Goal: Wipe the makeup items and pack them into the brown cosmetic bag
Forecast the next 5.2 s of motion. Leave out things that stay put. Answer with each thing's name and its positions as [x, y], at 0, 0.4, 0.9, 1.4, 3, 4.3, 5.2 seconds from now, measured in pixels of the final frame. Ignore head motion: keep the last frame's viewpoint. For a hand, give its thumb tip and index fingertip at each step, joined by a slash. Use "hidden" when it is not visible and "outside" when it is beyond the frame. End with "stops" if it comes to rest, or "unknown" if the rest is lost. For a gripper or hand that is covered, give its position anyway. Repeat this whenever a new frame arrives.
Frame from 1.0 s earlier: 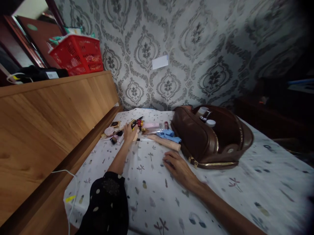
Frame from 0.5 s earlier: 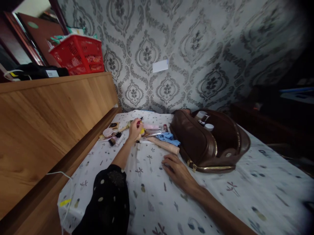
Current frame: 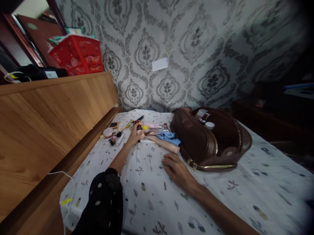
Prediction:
glittery square gold compact: [114, 125] [114, 125] [114, 125] hidden [127, 130] [133, 152] [131, 149]
left hand: [141, 130]/[138, 123] [121, 133]/[123, 132] [119, 128]/[115, 129] unknown

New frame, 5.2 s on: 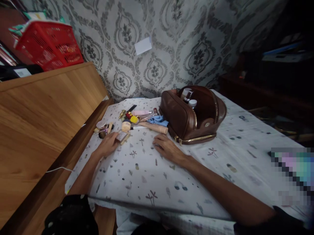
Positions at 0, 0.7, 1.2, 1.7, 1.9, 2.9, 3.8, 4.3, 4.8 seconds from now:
glittery square gold compact: [122, 137] [148, 136] [149, 143] [150, 143] [150, 142] [151, 143] [148, 145] [150, 143] [151, 141]
blue wiping cloth: [158, 121] [158, 121] [159, 121] [159, 120] [157, 117] [147, 136] [144, 134] [143, 134] [141, 133]
left hand: [117, 142]/[120, 134] [137, 144]/[140, 134] [156, 124]/[155, 118] [159, 121]/[156, 121] [156, 117]/[154, 118] [151, 136]/[152, 133] [151, 134]/[147, 131] unknown
right hand: [155, 146]/[153, 146] [153, 149]/[151, 137] [152, 152]/[151, 137] unknown

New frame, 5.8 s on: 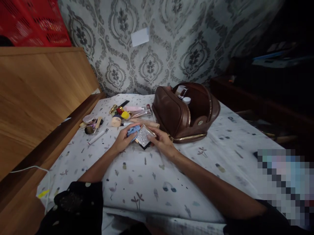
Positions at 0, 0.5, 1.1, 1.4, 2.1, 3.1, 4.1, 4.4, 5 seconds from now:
glittery square gold compact: [144, 137] [143, 138] [147, 137] [148, 134] [149, 130] [147, 131] stops
left hand: [138, 132]/[140, 124] [138, 131]/[137, 125] [138, 130]/[140, 122] [138, 131]/[140, 122] [140, 133]/[139, 123] [141, 136]/[140, 122] [142, 138]/[140, 121] [139, 132]/[138, 123] [138, 131]/[138, 123]
right hand: [145, 136]/[144, 127] [144, 139]/[145, 126] [146, 133]/[147, 130] [148, 130]/[150, 127] [152, 128]/[155, 128] [152, 129]/[156, 128] [145, 135]/[150, 125] [144, 138]/[150, 125] [142, 136]/[144, 129]

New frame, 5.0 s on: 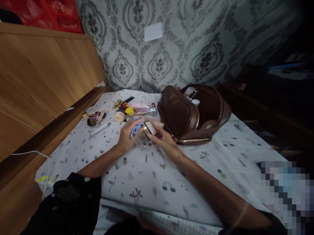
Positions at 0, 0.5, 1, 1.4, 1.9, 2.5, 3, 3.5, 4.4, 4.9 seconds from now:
glittery square gold compact: [149, 129] [152, 131] [151, 122] [156, 133] [153, 128] [157, 123] [150, 124] [155, 124] [154, 123] [153, 123]
blue wiping cloth: [136, 129] [146, 119] [156, 128] [155, 124] [146, 121] [147, 131] [156, 130] [148, 133] [138, 129] [139, 131]
left hand: [143, 128]/[144, 120] [147, 137]/[156, 126] [152, 146]/[164, 137] [150, 144]/[160, 131] [144, 134]/[151, 121] [148, 139]/[155, 133] [150, 145]/[163, 138] [145, 137]/[151, 137] [140, 128]/[143, 124] [142, 128]/[142, 124]
right hand: [146, 133]/[148, 126] [156, 127]/[153, 126] [160, 126]/[154, 126] [158, 128]/[149, 130] [160, 127]/[151, 128] [165, 120]/[151, 123] [161, 124]/[149, 128] [162, 122]/[152, 127] [160, 124]/[159, 125] [156, 126]/[154, 126]

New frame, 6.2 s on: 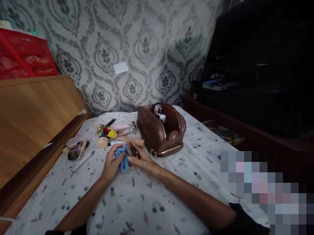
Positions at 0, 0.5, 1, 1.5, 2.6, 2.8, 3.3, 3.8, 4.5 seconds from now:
glittery square gold compact: [132, 149] [134, 148] [145, 129] [151, 135] [175, 114] [179, 116] [177, 117] [170, 116] [167, 120]
blue wiping cloth: [122, 157] [120, 149] [113, 153] stops
left hand: [126, 151]/[124, 147] [122, 154]/[122, 149] [113, 145]/[114, 145] [135, 137]/[140, 134] [151, 131]/[154, 121] [150, 131]/[154, 121] [155, 128]/[158, 117] [176, 125]/[176, 104] [167, 130]/[167, 117]

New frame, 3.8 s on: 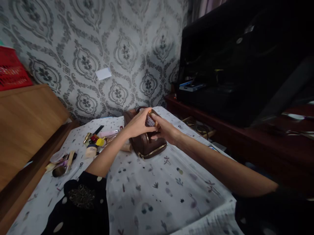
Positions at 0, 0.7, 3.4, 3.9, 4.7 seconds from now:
glittery square gold compact: [151, 121] [150, 124] [154, 131] [154, 132] hidden
left hand: [156, 129]/[154, 109] [150, 133]/[149, 121] [155, 133]/[149, 132] [154, 133]/[150, 132] [140, 129]/[142, 122]
right hand: [150, 112]/[146, 118] [155, 143]/[153, 145] unknown

